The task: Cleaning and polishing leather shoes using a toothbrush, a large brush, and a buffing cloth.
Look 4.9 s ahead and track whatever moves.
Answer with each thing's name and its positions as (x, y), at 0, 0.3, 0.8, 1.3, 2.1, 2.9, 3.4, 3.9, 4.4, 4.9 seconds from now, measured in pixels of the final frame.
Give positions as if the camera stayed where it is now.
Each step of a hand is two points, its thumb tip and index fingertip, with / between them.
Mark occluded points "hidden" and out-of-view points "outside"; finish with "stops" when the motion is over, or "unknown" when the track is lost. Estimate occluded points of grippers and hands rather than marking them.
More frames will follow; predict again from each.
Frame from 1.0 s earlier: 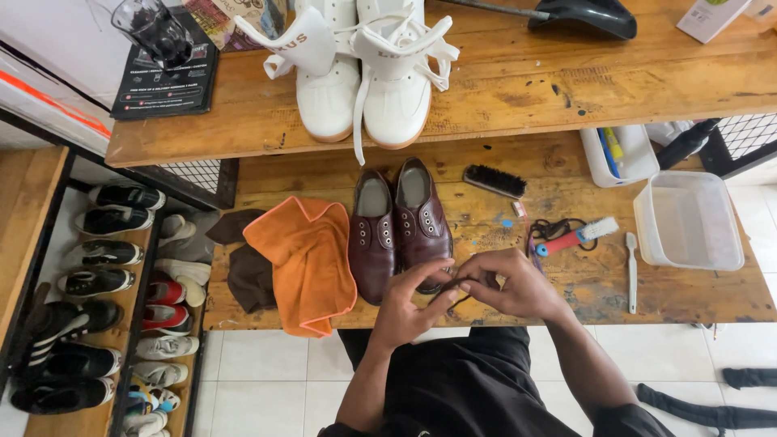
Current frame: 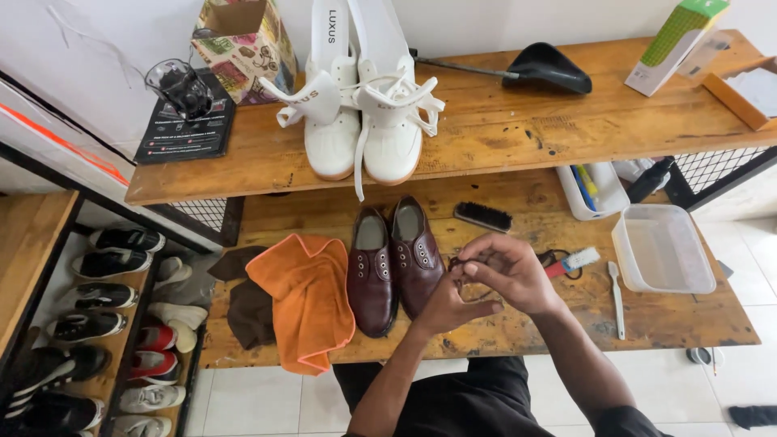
dark brown shoelace: (463, 274) (465, 269) (467, 288) (472, 314) (468, 316) (461, 302) (456, 279) stops
left hand: (506, 304)/(491, 264) (474, 285)/(474, 280) (466, 292)/(468, 288) (472, 321)/(477, 305) (465, 321)/(470, 304) (453, 304)/(456, 294) (437, 283)/(435, 274) (442, 285)/(443, 272) (439, 281)/(441, 267) (447, 289)/(446, 278)
right hand: (467, 268)/(459, 257) (490, 258)/(484, 243) (495, 298)/(495, 253) (463, 326)/(461, 330) (473, 322)/(462, 309) (467, 308)/(461, 293) (477, 281)/(478, 275) (470, 285)/(470, 277) (456, 307)/(469, 265) (466, 282)/(463, 278)

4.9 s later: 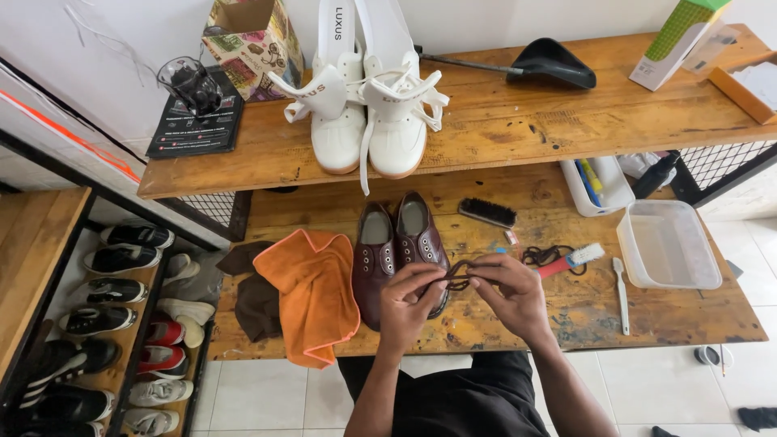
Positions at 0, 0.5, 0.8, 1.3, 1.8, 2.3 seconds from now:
right hand: (468, 277)/(466, 272) (453, 305)/(466, 258) (461, 287)/(459, 275) (467, 281)/(464, 273) (463, 291)/(458, 286) (468, 296)/(460, 286)

